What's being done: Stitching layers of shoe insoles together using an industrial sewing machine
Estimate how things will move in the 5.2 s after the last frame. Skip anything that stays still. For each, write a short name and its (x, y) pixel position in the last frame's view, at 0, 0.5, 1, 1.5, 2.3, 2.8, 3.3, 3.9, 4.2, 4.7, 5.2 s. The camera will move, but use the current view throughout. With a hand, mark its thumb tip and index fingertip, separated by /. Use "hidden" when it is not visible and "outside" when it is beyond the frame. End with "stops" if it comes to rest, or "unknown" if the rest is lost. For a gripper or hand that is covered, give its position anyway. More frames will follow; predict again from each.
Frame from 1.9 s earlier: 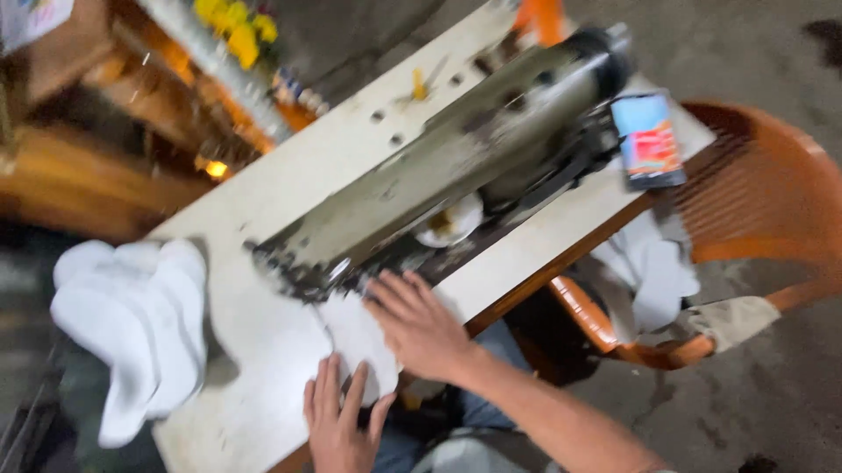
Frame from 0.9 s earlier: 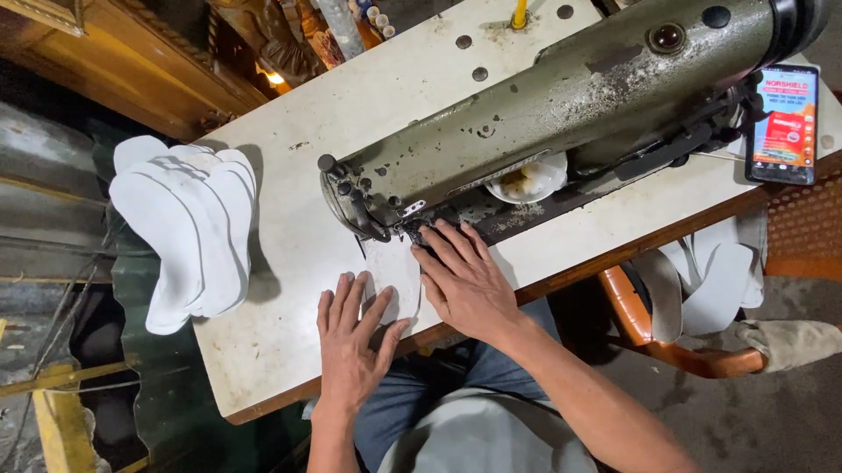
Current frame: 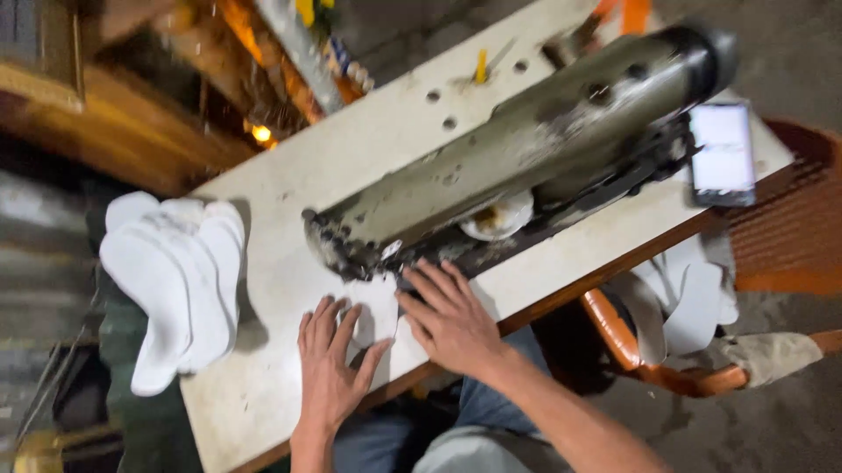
white insole with smudged side: (371, 302) (365, 295) (369, 291) (363, 292) (354, 288) (299, 233) (302, 264) (312, 288) (320, 306) (342, 319) (360, 337)
left hand: (386, 341)/(361, 307) (387, 335)/(361, 294) (373, 322)/(361, 286) (378, 314)/(359, 284) (377, 302)/(361, 258) (377, 299)/(356, 268) (372, 301)/(347, 273) (368, 318)/(339, 292) (365, 330)/(342, 308) (362, 361)/(330, 335) (382, 396)/(363, 374)

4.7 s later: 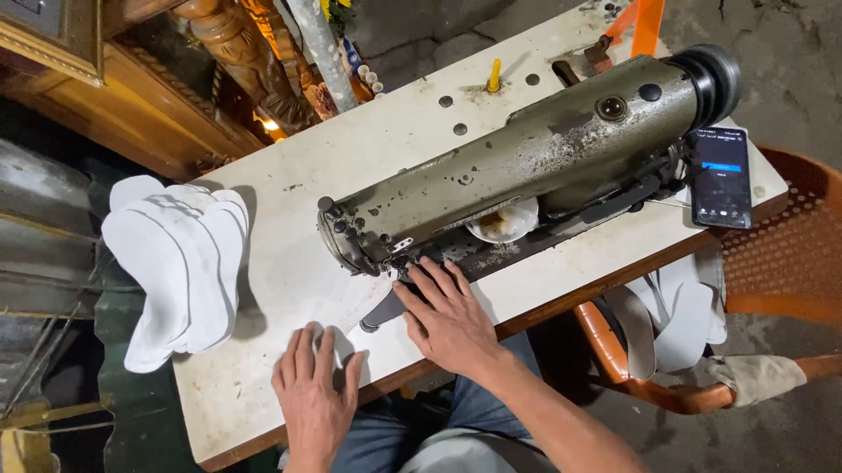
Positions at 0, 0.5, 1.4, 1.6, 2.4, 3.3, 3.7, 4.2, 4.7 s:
white insole with smudged side: (345, 315) (361, 334) (387, 325) (390, 323) (349, 316) (353, 299) (373, 292) stops
white insole: (684, 326) (684, 326) (684, 326) (684, 326) (693, 316) (703, 314) (542, 384) (441, 396) (428, 408)
left hand: (362, 358)/(332, 331) (380, 394)/(363, 371) (414, 395)/(394, 358) (420, 390)/(397, 348) (384, 379)/(358, 339) (379, 349)/(358, 317) (385, 346)/(369, 313) (382, 340)/(365, 305) (385, 337)/(366, 305)
right hand: (407, 315)/(394, 285) (406, 315)/(395, 282) (406, 315)/(396, 285) (414, 317)/(402, 295) (660, 331)/(704, 318) (712, 332)/(717, 332) (561, 393)/(571, 375) (458, 381)/(441, 360) (462, 391)/(444, 368)

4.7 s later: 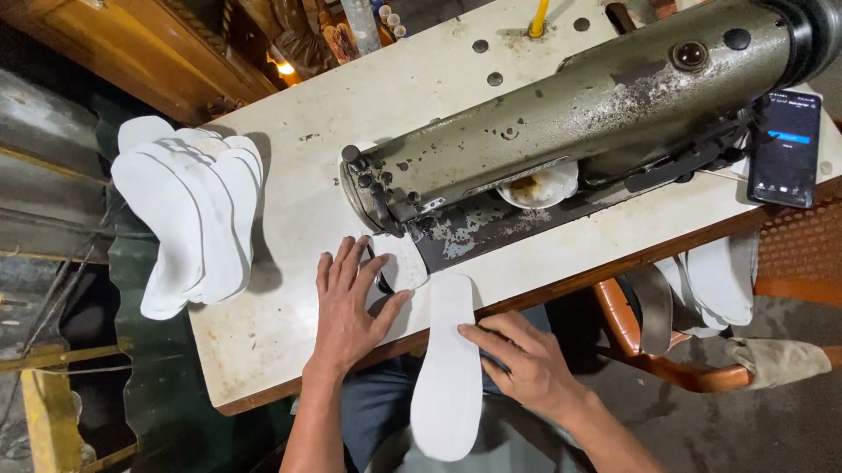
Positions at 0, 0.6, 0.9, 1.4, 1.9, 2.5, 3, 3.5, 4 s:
white insole with smudged side: (392, 247) (393, 243) (391, 240) (389, 240) (392, 243) (380, 241) (378, 234) (379, 232) (356, 139)
white insole: (447, 365) (460, 358) (453, 353) (449, 344) (450, 339) (479, 334) (483, 323) (481, 328) (447, 321)
left hand: (406, 292)/(387, 259) (404, 286)/(393, 252) (402, 283)/(395, 250) (405, 279)/(398, 249) (401, 276)/(400, 269) (390, 273)/(391, 258) (389, 264)/(386, 253) (392, 261)/(382, 249) (392, 257)/(391, 247)
right hand: (481, 350)/(466, 327) (474, 336)/(451, 325) (467, 330)/(442, 321) (460, 319)/(435, 314) (458, 316)/(432, 309) (452, 317)/(434, 301) (452, 315)/(435, 299) (451, 315)/(432, 296) (451, 305)/(424, 291)

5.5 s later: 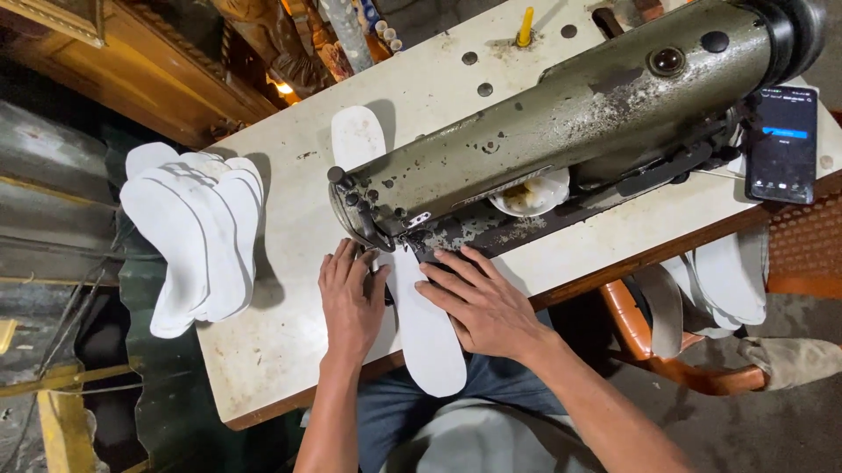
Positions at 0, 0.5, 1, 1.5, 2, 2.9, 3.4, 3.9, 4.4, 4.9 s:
white insole with smudged side: (360, 151) (361, 148) (356, 146) (357, 160) (225, 218) (225, 242) stops
white insole: (426, 319) (422, 319) (415, 305) (410, 300) (404, 295) (401, 292) (401, 280) (401, 282) (400, 278) (397, 270)
left hand: (389, 267)/(376, 256) (384, 259)/(374, 254) (376, 253)/(374, 246) (347, 239)/(327, 239) (222, 281)/(210, 274) (425, 350)/(408, 305) (426, 342)/(408, 297) (406, 325)/(402, 294) (400, 296)/(385, 256) (386, 276)/(378, 248)
right hand: (448, 304)/(410, 287) (450, 311)/(418, 296) (449, 303)/(414, 293) (430, 304)/(418, 287) (437, 305)/(413, 286) (434, 305)/(418, 284) (428, 316)/(413, 278) stops

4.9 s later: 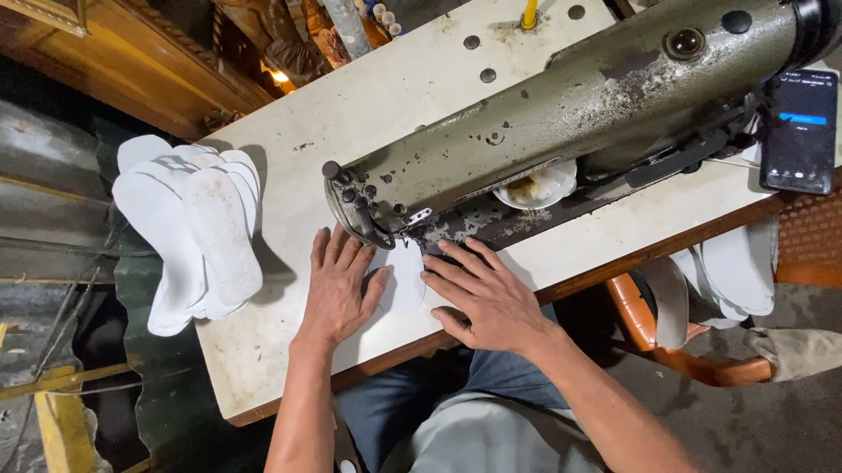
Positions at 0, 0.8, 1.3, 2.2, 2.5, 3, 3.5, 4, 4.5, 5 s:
white insole: (400, 265) (397, 260) (399, 253) (354, 228) (349, 230) (347, 248) (370, 286) (411, 292) (418, 285) (413, 279)
left hand: (389, 271)/(380, 242) (384, 254)/(375, 217) (377, 250)/(367, 240) (377, 265)/(360, 236) (374, 266)/(358, 238) (378, 282)/(358, 253) (410, 319)/(379, 294) (471, 354)/(436, 315) (475, 346)/(437, 314) (457, 345)/(427, 309)
right hand: (433, 312)/(417, 277) (430, 314)/(419, 280) (768, 203)/(756, 183) outside/(831, 126) (722, 217)/(728, 188) (450, 285)/(450, 250) (451, 283)/(453, 254) (460, 280)/(454, 257) stops

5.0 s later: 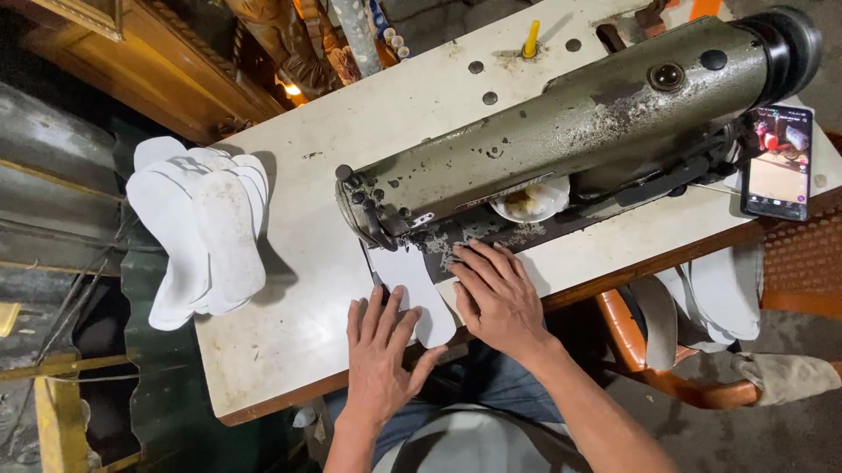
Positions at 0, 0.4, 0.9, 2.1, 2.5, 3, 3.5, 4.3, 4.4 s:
white insole: (407, 281) (403, 276) (405, 275) (404, 272) (404, 271) (405, 274) (404, 270) stops
left hand: (445, 347)/(419, 311) (434, 345)/(413, 308) (430, 338)/(412, 298) (424, 328)/(402, 283) (422, 324)/(399, 278) (414, 318)/(387, 260) (415, 312)/(383, 255) (407, 301)/(378, 249) (406, 301)/(382, 251)
right hand: (457, 283)/(449, 264) (457, 284)/(450, 265) (459, 285)/(451, 266) (455, 291)/(449, 271) (442, 302)/(437, 270) (430, 307)/(419, 274) (422, 305)/(418, 271) (415, 292)/(417, 263) (417, 291)/(419, 262)

